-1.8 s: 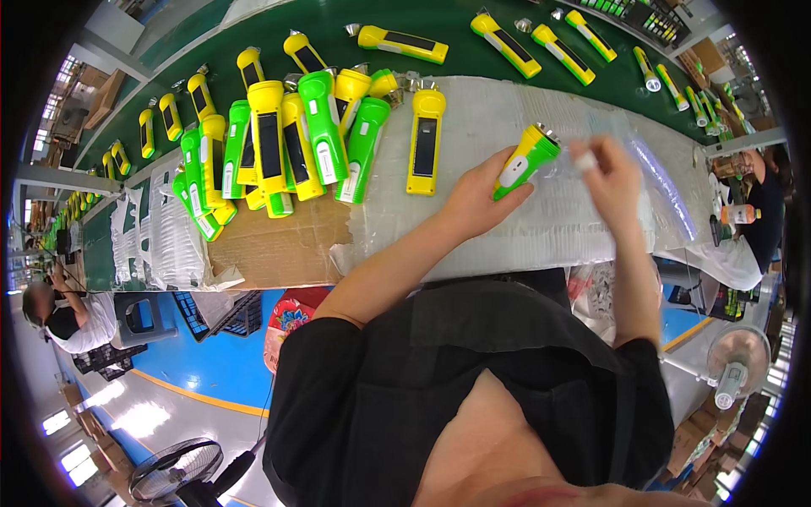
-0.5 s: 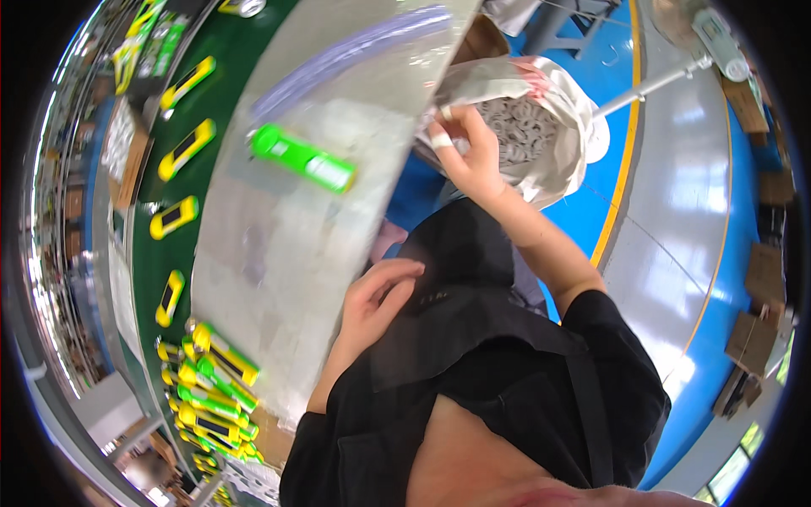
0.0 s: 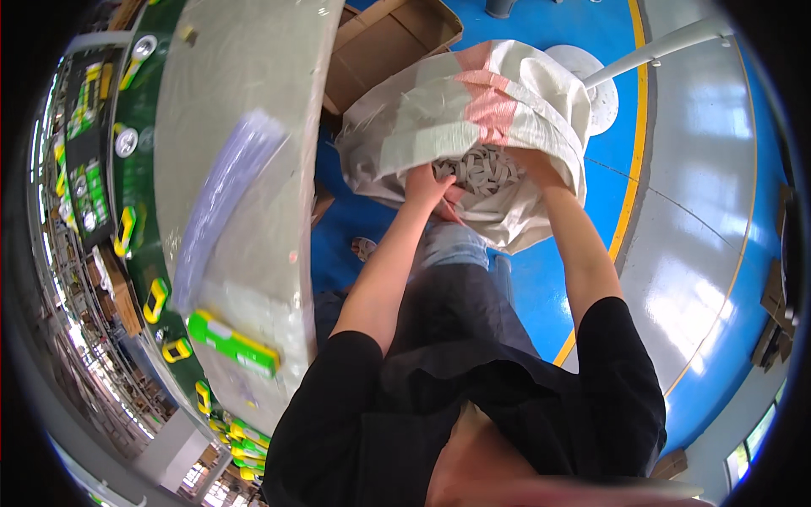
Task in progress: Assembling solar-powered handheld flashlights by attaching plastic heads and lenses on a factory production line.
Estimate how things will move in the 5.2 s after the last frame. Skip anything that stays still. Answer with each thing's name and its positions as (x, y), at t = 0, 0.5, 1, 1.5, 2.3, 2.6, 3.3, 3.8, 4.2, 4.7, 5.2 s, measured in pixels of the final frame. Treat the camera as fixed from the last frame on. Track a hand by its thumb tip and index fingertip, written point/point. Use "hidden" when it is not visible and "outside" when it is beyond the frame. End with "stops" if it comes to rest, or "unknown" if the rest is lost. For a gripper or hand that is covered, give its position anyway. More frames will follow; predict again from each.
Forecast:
bunch of white plastic rings: hidden hidden hidden hidden (473, 149) (483, 151) (493, 182) (247, 395) (268, 410) (267, 410) (271, 420)
left hand: (455, 172)/(433, 147) (440, 156)/(430, 137) (450, 182)/(441, 163) (455, 174)/(446, 158) (478, 122)/(470, 112) (484, 125)/(476, 117) (496, 247)/(455, 207) (255, 422)/(234, 421) (274, 433)/(255, 437) (273, 434)/(248, 439) (263, 437)/(253, 443)
right hand: (500, 139)/(514, 114) (524, 135)/(533, 115) (461, 161)/(471, 139) (454, 157)/(463, 139) (474, 132)/(476, 115) (473, 134)/(474, 123) (490, 226)/(472, 181) (260, 421)/(231, 420) (280, 432)/(254, 425) (273, 423)/(247, 422) (260, 440)/(246, 445)

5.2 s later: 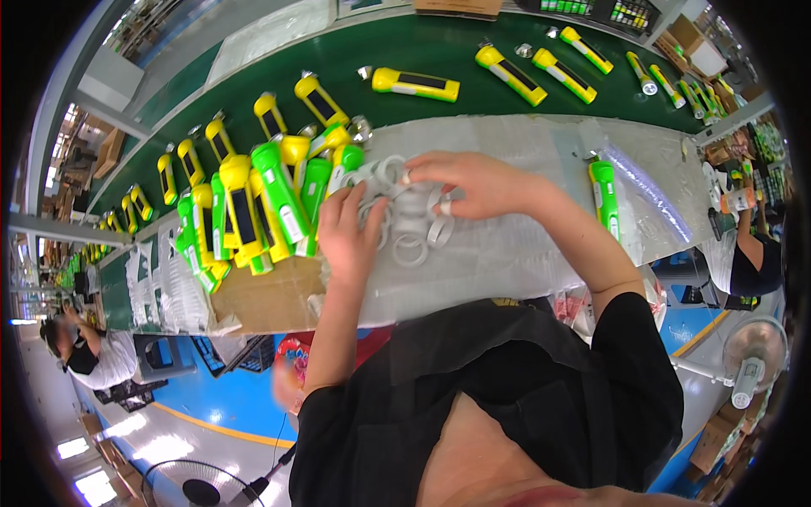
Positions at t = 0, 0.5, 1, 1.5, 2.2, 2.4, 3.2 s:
yellow and green solar flashlight: (564, 76) (569, 72) (564, 55) (598, 64) (600, 68) (475, 111) (356, 168)
yellow and green solar flashlight: (585, 51) (585, 51) (585, 51) (602, 53) (571, 42) (433, 99) (319, 177)
yellow and green solar flashlight: (511, 75) (511, 75) (510, 79) (427, 83) (259, 121) (198, 183) (212, 217)
yellow and green solar flashlight: (416, 85) (416, 85) (416, 85) (422, 91) (253, 141) (180, 199) (181, 268)
left hand: (382, 201)/(362, 183) (397, 154)/(393, 142) (509, 93)/(534, 82) (418, 100)/(433, 79) (267, 143)/(296, 99) (208, 192)/(218, 178) (199, 260)/(191, 240)
right hand: (441, 209)/(406, 180) (545, 83)/(550, 58) (569, 71)/(571, 55) (608, 69)/(609, 59) (591, 48)/(572, 42) (450, 97)/(437, 96) (332, 168)/(338, 165)

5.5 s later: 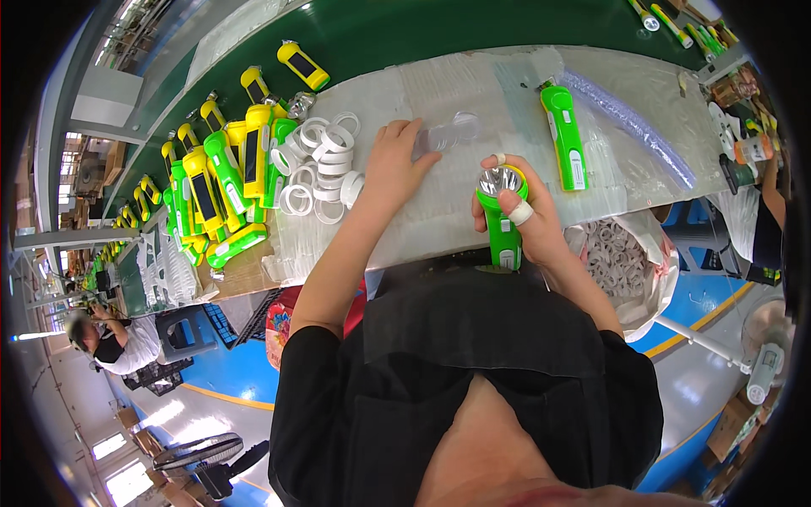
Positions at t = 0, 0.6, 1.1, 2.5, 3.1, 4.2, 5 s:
yellow and green solar flashlight: (502, 218) (466, 172) (382, 194) (377, 163) (387, 176) (426, 171) (396, 284)
white plastic ring: hidden hidden hidden (391, 132) (442, 128) (467, 115) (515, 254)
clear plastic lens: (424, 141) (462, 164) hidden hidden (446, 127) (468, 108) hidden
left hand: (433, 151)/(420, 118) (451, 173)/(463, 137) (431, 184)/(448, 156) (410, 166)/(398, 139) (444, 169)/(434, 126) (486, 147)/(461, 112) (461, 284)/(508, 206)
right hand: (501, 184)/(483, 160) (462, 175)/(449, 151) (435, 186)/(422, 156) (412, 156)/(409, 121) (462, 147)/(451, 99) (473, 131)/(469, 85) (497, 233)/(487, 177)

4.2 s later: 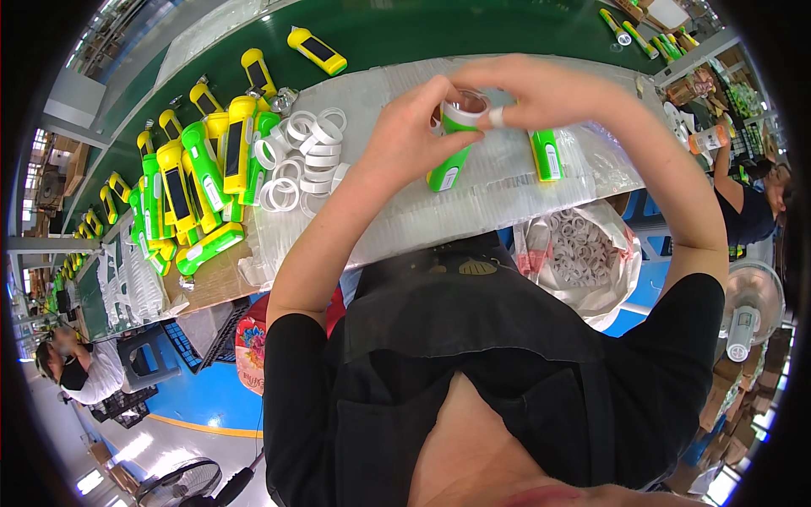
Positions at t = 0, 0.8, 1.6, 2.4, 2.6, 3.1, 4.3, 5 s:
yellow and green solar flashlight: (455, 143) (466, 246) (604, 12) stops
yellow and green solar flashlight: (317, 51) (317, 51) (357, 26) (444, 226) (431, 218) (463, 180) (455, 205) (453, 135)
white plastic ring: (465, 108) (538, 214) (598, 17) (598, 17) (598, 17) (598, 17) hidden hidden
clear plastic lens: hidden hidden hidden hidden hidden hidden (437, 172) (449, 118)
left hand: (479, 138)/(458, 105) (472, 260)/(502, 190) (389, 54)/(372, 47) (409, 169)/(425, 164) (396, 160)/(418, 155) (382, 98)/(379, 67) (424, 179)/(440, 154) (374, 205)/(372, 168)
right hand: (474, 120)/(468, 81) (509, 205)/(497, 156) (483, 9)/(489, 8) (431, 238)/(407, 210) (411, 198)/(392, 177) (454, 144)/(430, 135) (432, 177)/(409, 166) (442, 122)/(431, 100)

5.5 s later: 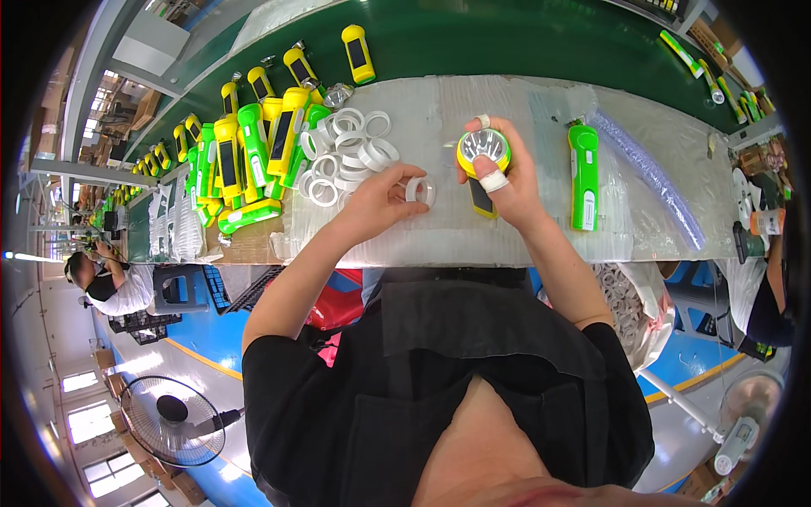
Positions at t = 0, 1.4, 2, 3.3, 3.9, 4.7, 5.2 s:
green and yellow flashlight: (584, 176) (584, 176) (584, 176) (584, 176) (576, 233) (486, 251) (477, 236)
yellow and green solar flashlight: (483, 172) (487, 172) (497, 186) (587, 21) (682, 61) hidden hidden
white plastic ring: (421, 191) (488, 145) (516, 148) (617, 37) (696, 84) hidden hidden
clear plastic lens: (483, 150) (489, 147) (519, 143) hidden hidden hidden hidden
left hand: (419, 205)/(417, 174) (491, 188)/(490, 142) (525, 182)/(513, 146) (586, 149)/(588, 113) (557, 260)/(579, 240) (454, 172)/(477, 167) (464, 190)/(464, 145)
right hand: (469, 157)/(468, 126) (503, 166)/(495, 111) (520, 171)/(530, 135) (610, 33)/(621, 34) (580, 184)/(565, 176) (468, 238)/(455, 204) (468, 203)/(465, 183)

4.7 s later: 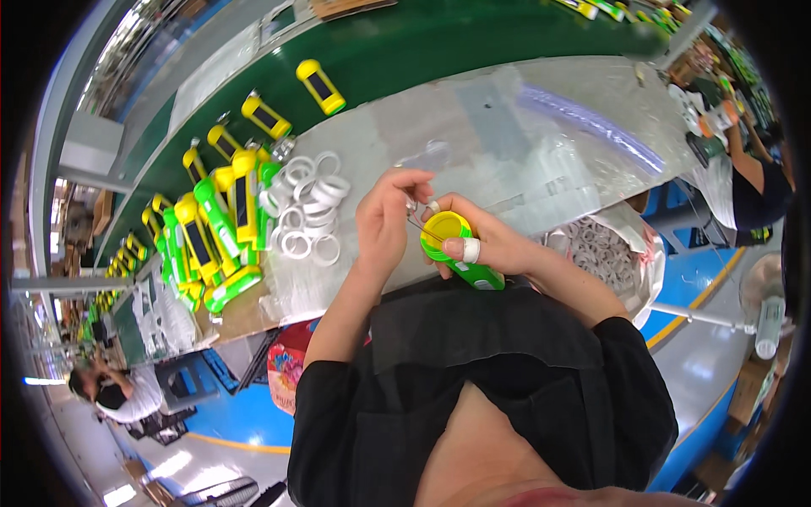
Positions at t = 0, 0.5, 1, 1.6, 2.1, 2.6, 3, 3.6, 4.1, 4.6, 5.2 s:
green and yellow flashlight: (463, 251) (451, 241) (475, 238) (461, 252) (471, 164) (449, 174) (452, 175) (475, 179) (479, 181) (480, 182) (498, 196)
white plastic ring: hidden hidden hidden hidden hidden (396, 134) (432, 147) (484, 145) (492, 136) (493, 140) (544, 167)
clear plastic lens: hidden hidden (399, 172) (440, 216) (477, 135) (444, 153) (434, 144) (485, 142) hidden hidden hidden
left hand: (409, 189)/(428, 178) (423, 203)/(411, 161) (413, 185)/(399, 153) (431, 223)/(450, 195) (362, 149)/(346, 114) (392, 152)/(376, 129) (440, 184)/(435, 147) (492, 174)/(484, 141) (495, 169)/(489, 134) (503, 169)/(492, 134) (476, 245)/(492, 149)
right hand: (442, 245)/(420, 219) (431, 214)/(422, 196) (457, 203)/(445, 191) (435, 223)/(423, 207) (462, 145)/(451, 121) (433, 163)/(427, 138) (442, 154)/(435, 124) (503, 160)/(489, 133) (492, 149)/(517, 111) (484, 146)/(514, 113) (540, 199)/(509, 133)

